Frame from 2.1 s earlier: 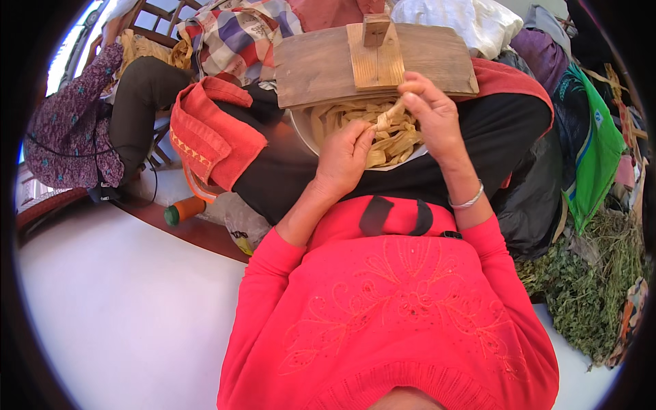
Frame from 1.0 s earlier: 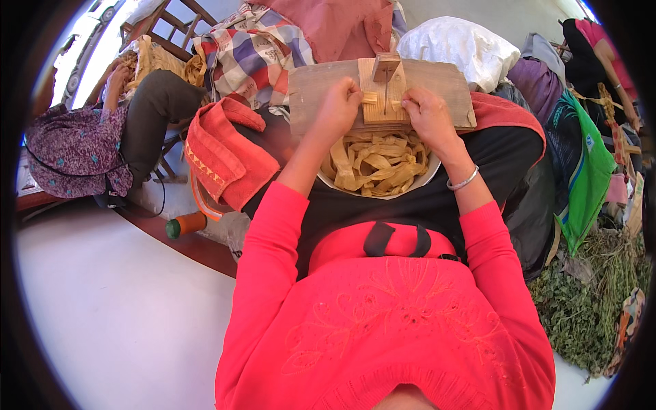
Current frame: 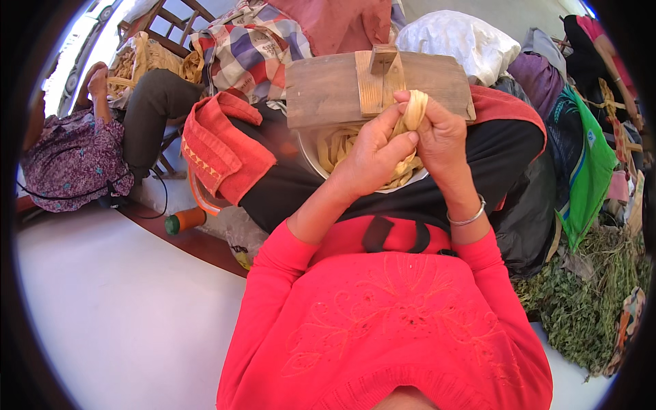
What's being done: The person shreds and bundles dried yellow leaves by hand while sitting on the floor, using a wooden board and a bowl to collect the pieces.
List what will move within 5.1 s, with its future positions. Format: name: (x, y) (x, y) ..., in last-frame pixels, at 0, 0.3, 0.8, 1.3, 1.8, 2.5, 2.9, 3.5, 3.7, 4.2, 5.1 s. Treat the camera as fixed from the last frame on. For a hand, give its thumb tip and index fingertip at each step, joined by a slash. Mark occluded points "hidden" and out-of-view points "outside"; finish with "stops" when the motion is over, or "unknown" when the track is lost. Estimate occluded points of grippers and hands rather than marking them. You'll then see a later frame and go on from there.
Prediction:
long pale yellow strip: (414, 109) (401, 117) (397, 139) (395, 123) (389, 135) (381, 92) (381, 107) (437, 132) (398, 108) (396, 133) (383, 141)
left hand: (420, 133)/(426, 113) (399, 135)/(402, 130) (394, 151)/(396, 128) (388, 120)/(391, 126) (381, 143)/(379, 134) (368, 85)/(366, 89) (386, 113)/(390, 120) (405, 139)/(414, 133) (403, 127)/(408, 112) (384, 141)/(391, 124) (368, 149)/(366, 144)
right hand: (409, 106)/(400, 94) (404, 117)/(406, 117) (398, 139)/(385, 137) (402, 126)/(400, 123) (404, 110)/(397, 108) (399, 87)/(398, 87) (387, 106)/(393, 107) (414, 134)/(396, 128) (393, 109)/(389, 95) (391, 127)/(385, 138) (424, 107)/(418, 97)

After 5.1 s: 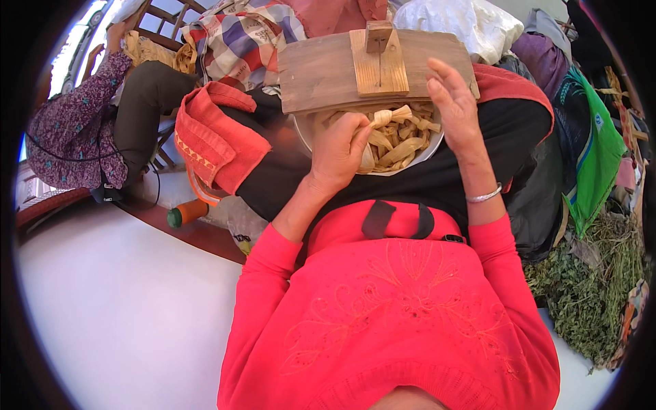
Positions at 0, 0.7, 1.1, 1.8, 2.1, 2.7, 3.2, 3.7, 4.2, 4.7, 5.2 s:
long pale yellow strip: (381, 119) (376, 67) (380, 88) (438, 97) (399, 91) (392, 111) (396, 111) (401, 110) (405, 114) (381, 79) (370, 71)
left hand: (366, 127)/(363, 122) (363, 66)/(363, 67) (371, 84)/(371, 88) (413, 114)/(423, 104) (398, 108)/(402, 104) (399, 117)/(395, 98) (381, 119)/(385, 120) (385, 119)/(383, 113) (383, 115)/(381, 112) (366, 81)/(370, 81) (359, 64)/(356, 67)
right hand: (423, 82)/(416, 72) (394, 64)/(393, 63) (389, 79)/(394, 77) (417, 103)/(400, 90) (402, 90)/(396, 79) (392, 112)/(383, 109) (406, 98)/(405, 95) (419, 118)/(419, 107) (412, 101)/(404, 93) (399, 71)/(396, 74) (399, 64)/(399, 64)

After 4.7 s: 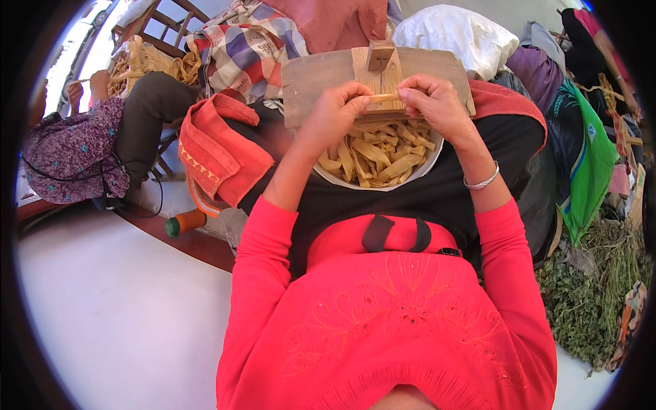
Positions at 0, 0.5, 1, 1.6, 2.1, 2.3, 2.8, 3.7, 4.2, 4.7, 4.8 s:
long pale yellow strip: (383, 98) (373, 90) (397, 137) (411, 105) (401, 129) (399, 132) (398, 129) (400, 130) (381, 93) (359, 93) (377, 106)
left hand: (369, 100)/(373, 100) (362, 82)/(359, 86) (382, 133)/(386, 143) (419, 131)/(424, 112) (387, 135)/(394, 121) (391, 141)/(398, 123) (386, 131)/(394, 139) (392, 128)/(387, 133) (366, 93)/(367, 93) (353, 93)/(352, 95) (370, 103)/(371, 105)
right hand: (401, 92)/(398, 94) (401, 84)/(401, 84) (398, 112)/(409, 117) (411, 105)/(404, 92) (396, 123)/(386, 134) (399, 129)/(383, 131) (406, 118)/(404, 116) (407, 119)/(400, 118) (403, 87)/(399, 89) (399, 100)/(399, 96) (388, 105)/(391, 103)

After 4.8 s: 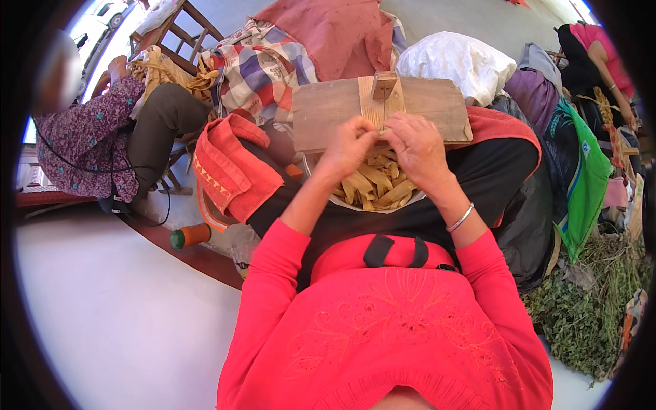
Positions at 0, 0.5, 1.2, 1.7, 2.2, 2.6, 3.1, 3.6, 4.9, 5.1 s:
long pale yellow strip: (380, 133) (403, 213) (402, 140) (400, 157) (397, 159) (403, 150) (385, 119) (372, 127) (410, 142) (408, 154)
left hand: (374, 130)/(375, 132) (393, 182)/(394, 183) (395, 154)/(396, 151) (404, 165)/(402, 146) (384, 172)/(383, 173) (388, 154)/(388, 148) (369, 117)/(372, 119) (365, 123)/(363, 128) (396, 150)/(400, 144) (394, 157)/(401, 145)
right hand: (390, 133)/(393, 130) (416, 221)/(423, 222) (406, 139)/(406, 132) (398, 158)/(390, 155) (414, 138)/(409, 135) (406, 138)/(401, 140) (404, 115)/(401, 115) (398, 128)/(399, 127) (407, 141)/(408, 142) (402, 149)/(393, 156)

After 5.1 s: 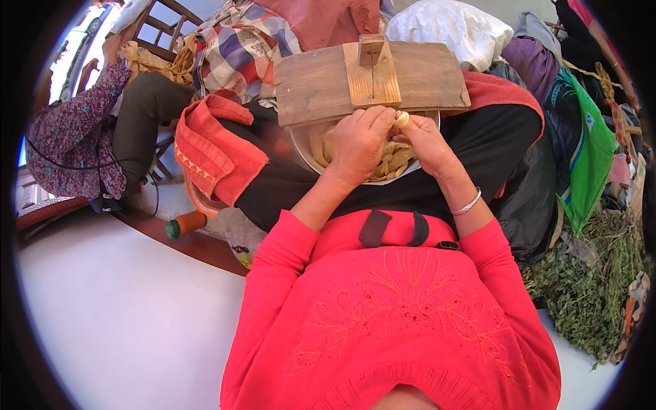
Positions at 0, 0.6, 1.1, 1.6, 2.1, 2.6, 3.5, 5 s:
long pale yellow strip: (401, 120) (394, 108) (382, 127) (370, 107) (375, 85) (350, 85) (388, 98) (393, 124)
left hand: (386, 124)/(393, 111) (387, 109)/(385, 109) (369, 135)/(367, 129) (357, 104)/(357, 106) (359, 84)/(361, 82) (344, 80)/(342, 82) (394, 118)/(401, 108) (384, 114)/(396, 123)
right hand: (394, 115)/(386, 123) (399, 115)/(399, 112) (409, 100)/(407, 85) (424, 82)/(418, 78) (398, 80)/(392, 81) (399, 85)/(400, 84) (389, 96)/(379, 87) (401, 119)/(397, 117)

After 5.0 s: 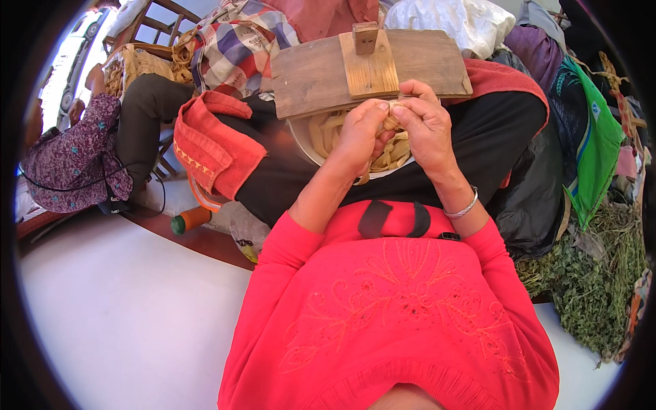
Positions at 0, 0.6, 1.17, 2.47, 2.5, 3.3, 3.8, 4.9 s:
long pale yellow strip: (392, 115) (391, 120) (341, 102) (382, 104) (382, 105) (375, 109) (382, 115) (383, 154)
left hand: (383, 105)/(396, 113) (382, 129)/(378, 124) (332, 108)/(346, 121) (385, 112)/(378, 106) (385, 112)/(379, 107) (366, 113)/(369, 101) (369, 111)/(362, 108) (364, 156)/(348, 169)
right hand: (399, 109)/(396, 108) (410, 115)/(409, 106) (413, 124)/(409, 97) (394, 87)/(387, 90) (393, 89)/(386, 93) (380, 116)/(372, 106) (396, 120)/(380, 111) (417, 144)/(417, 142)

